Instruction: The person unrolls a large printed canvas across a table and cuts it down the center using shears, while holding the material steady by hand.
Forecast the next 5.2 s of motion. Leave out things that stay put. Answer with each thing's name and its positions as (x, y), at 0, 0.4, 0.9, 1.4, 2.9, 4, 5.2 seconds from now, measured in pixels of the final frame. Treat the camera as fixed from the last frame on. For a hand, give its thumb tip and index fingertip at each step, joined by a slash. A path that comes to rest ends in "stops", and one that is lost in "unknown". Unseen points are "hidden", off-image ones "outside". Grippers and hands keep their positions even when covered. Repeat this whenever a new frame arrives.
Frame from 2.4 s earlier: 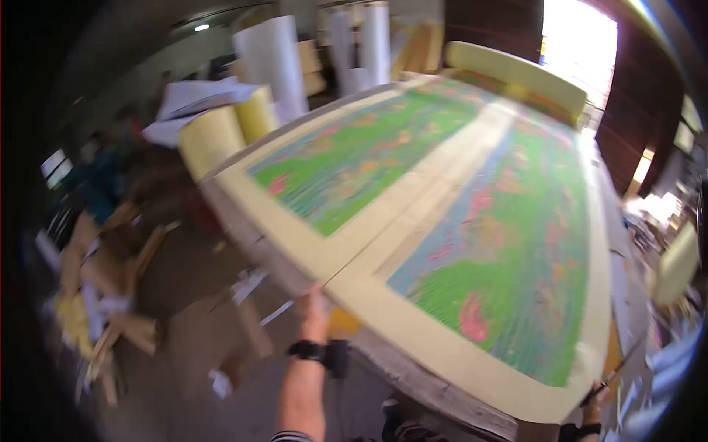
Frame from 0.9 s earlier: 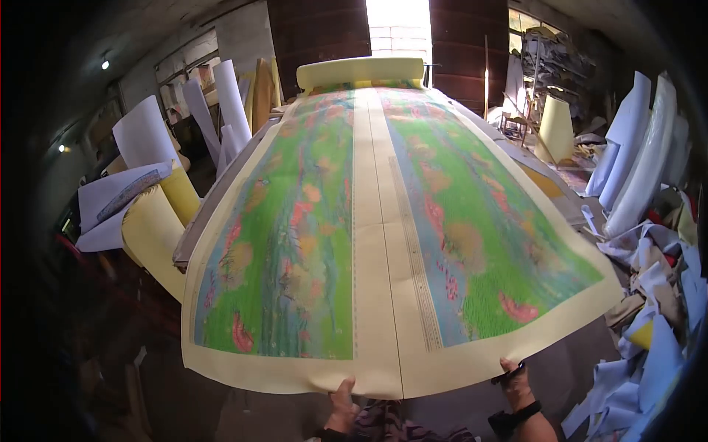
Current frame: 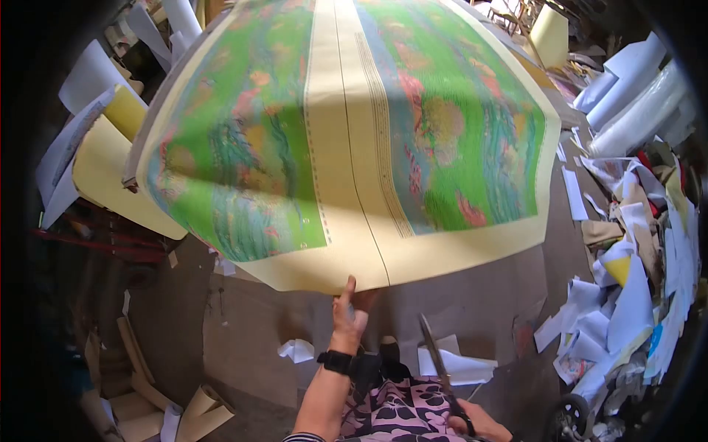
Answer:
large printed canvas: (348, 138) (352, 177) (352, 204) (343, 210) (318, 142) (319, 79) (321, 45)
black-handled shears: (442, 373) (422, 377) (401, 386) (385, 374) (363, 237) (341, 92) (337, 61)
left hand: (352, 281)/(352, 274) (371, 296)/(367, 286) (362, 315)/(367, 315) (364, 318)/(368, 315) (363, 324)/(368, 320) (331, 239)/(324, 240) (333, 107)/(329, 108)
right hand: (451, 420)/(450, 410) (422, 423)/(423, 404) (404, 432)/(411, 421) (382, 410)/(388, 408) (369, 245)/(370, 273) (349, 85)/(348, 109) (340, 58)/(342, 73)

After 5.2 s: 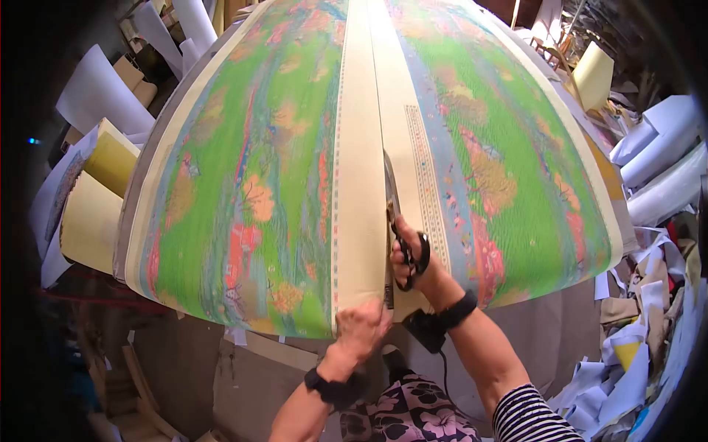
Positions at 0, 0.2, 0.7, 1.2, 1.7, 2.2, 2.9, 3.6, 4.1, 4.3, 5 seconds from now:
large printed canvas: (365, 166) (359, 171) (358, 182) (366, 178) (371, 165) (365, 220) (349, 254) (364, 166) (364, 170) (362, 195) (350, 242)
black-handled shears: (396, 221) (391, 261) (392, 250) (401, 205) (404, 215) (392, 327) (387, 354) (392, 206) (394, 226) (392, 285) (387, 352)
left hand: (385, 311)/(379, 314) (376, 357)/(372, 363) (380, 406)/(378, 408) (393, 250)/(376, 213) (385, 218)/(378, 221) (371, 322)/(363, 328) (370, 424)/(365, 429) (386, 234)/(372, 211) (376, 222)/(366, 228) (373, 276)/(365, 283) (375, 423)/(369, 430)
right hand: (402, 218)/(402, 248) (397, 271)/(395, 299) (395, 261)/(399, 289) (415, 185)/(410, 223) (412, 207)/(410, 238) (395, 344)/(393, 364) (386, 366)/(390, 385) (404, 187)/(399, 223) (401, 226)/(399, 255) (400, 293)/(397, 319) (389, 366)/(390, 385)

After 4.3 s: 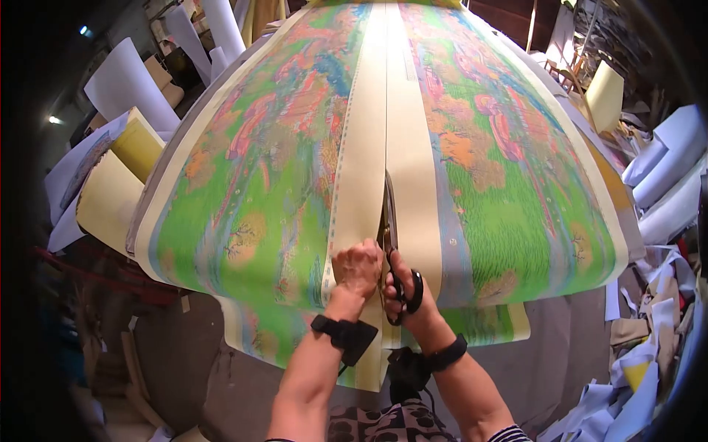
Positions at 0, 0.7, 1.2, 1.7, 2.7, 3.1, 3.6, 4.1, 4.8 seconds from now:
large printed canvas: (371, 171) (358, 215) (370, 164) (375, 144) (371, 97) (374, 95) (378, 62) (379, 61) (378, 48)
black-handled shears: (392, 246) (383, 316) (390, 189) (396, 185) (386, 135) (388, 80) (390, 64) (390, 74) (390, 58)
left hand: (376, 247)/(368, 254) (365, 411)/(358, 418) (372, 366)/(361, 362) (373, 197)/(373, 201) (371, 209)/(364, 211) (377, 224)/(370, 224) (384, 86)/(378, 73) (382, 89)/(377, 91) (383, 93)/(379, 93)
right hand: (399, 253)/(395, 283) (384, 332)/(384, 357) (396, 182)/(394, 215) (412, 179)/(406, 210) (382, 144)/(387, 160) (388, 81)/(390, 95) (399, 60)/(396, 72) (392, 75)/(390, 87) (390, 60)/(391, 67)

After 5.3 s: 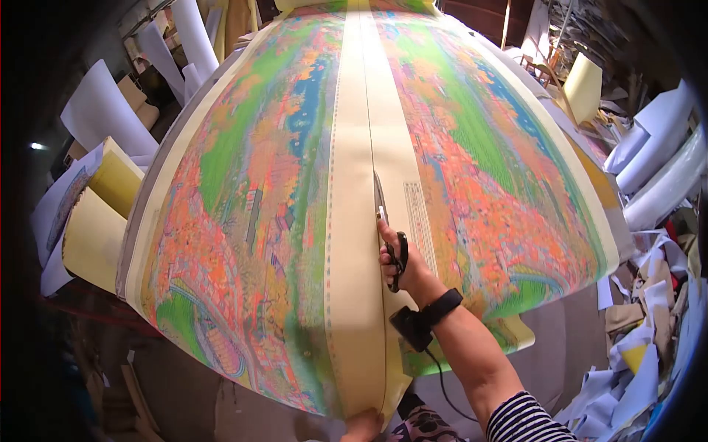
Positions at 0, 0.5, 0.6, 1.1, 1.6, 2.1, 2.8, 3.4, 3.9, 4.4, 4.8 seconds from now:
large printed canvas: (356, 199) (366, 162) (367, 169) (361, 159) (355, 112) (356, 104) (361, 81) (359, 58) (357, 60) (356, 56) (359, 37)
black-handled shears: (384, 227) (389, 217) (389, 222) (385, 224) (376, 159) (371, 83) (375, 86) (372, 83) (369, 62) (366, 39) (367, 38)
left hand: (381, 411)/(371, 412) (370, 219)/(361, 204) (364, 223)/(361, 219) (365, 225)/(359, 232) (365, 232)/(358, 233) (372, 238)/(364, 240) (361, 100)/(360, 103) (362, 98)/(358, 99) (362, 111)/(358, 109) (367, 106)/(361, 108) (363, 52)/(359, 49)
right hand: (383, 227)/(388, 256) (400, 205)/(395, 237) (400, 213)/(397, 244) (389, 231)/(390, 257) (376, 169)/(379, 189) (371, 81)/(374, 96) (379, 84)/(377, 97) (372, 86)/(373, 95) (369, 64)/(371, 70) (366, 36)/(368, 45) (371, 34)/(370, 41)

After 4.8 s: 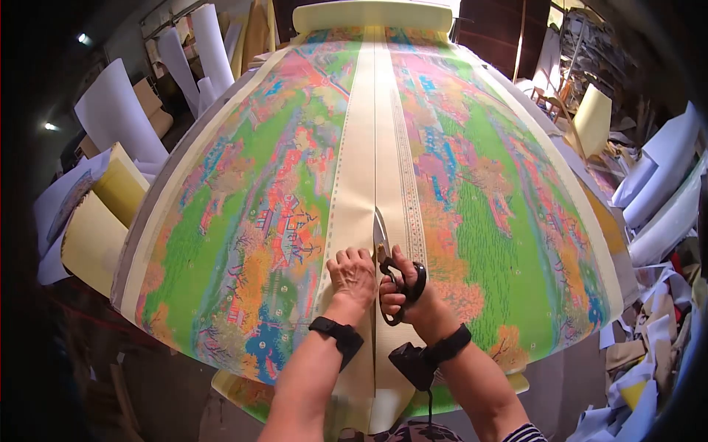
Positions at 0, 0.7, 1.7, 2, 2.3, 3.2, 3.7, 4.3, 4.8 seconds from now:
large printed canvas: (363, 204) (367, 178) (363, 126) (367, 90) (368, 99) (365, 83) (362, 87) (364, 68) (366, 65)
black-handled shears: (385, 260) (384, 263) (378, 113) (377, 106) (379, 113) (375, 96) (373, 68) stops
left hand: (370, 271)/(360, 255) (365, 284)/(357, 287) (371, 274)/(364, 271) (378, 132)/(366, 117) (367, 129)/(365, 134) (368, 136)/(365, 139) (372, 154)/(368, 157) (365, 79)/(363, 77) (366, 81)/(363, 82)
right hand: (401, 245)/(394, 278) (388, 273)/(385, 298) (378, 109)/(380, 126) (385, 100)/(382, 113) (385, 110)/(383, 125) (375, 98)/(377, 107) (373, 67)/(376, 76) (378, 63)/(376, 70) (375, 69)/(373, 75)

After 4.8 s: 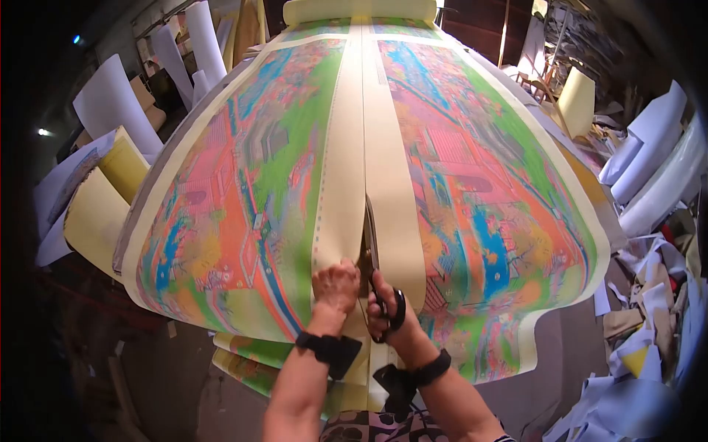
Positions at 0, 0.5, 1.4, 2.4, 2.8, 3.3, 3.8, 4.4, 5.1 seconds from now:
large printed canvas: (354, 199) (352, 128) (351, 82) (353, 74) (352, 71) (350, 70) (351, 54) (350, 46) (347, 52)
black-handled shears: (374, 271) (371, 185) (364, 90) (366, 100) (363, 73) (360, 52) (359, 51) (358, 54) (355, 40)
left hand: (355, 271)/(347, 275) (359, 274)/(350, 276) (362, 117)/(349, 98) (354, 118)/(351, 119) (354, 134)/(349, 132) (357, 132)/(352, 133) (353, 67)/(348, 63) (351, 65)/(348, 66) (352, 86)/(349, 85)
right hand: (381, 274)/(378, 301) (371, 200)/(376, 221) (370, 83)/(369, 99) (366, 104)/(366, 113) (361, 76)/(365, 81) (360, 50)/(362, 59) (362, 48)/(361, 56) (358, 55)/(358, 61) (355, 41)/(357, 44)

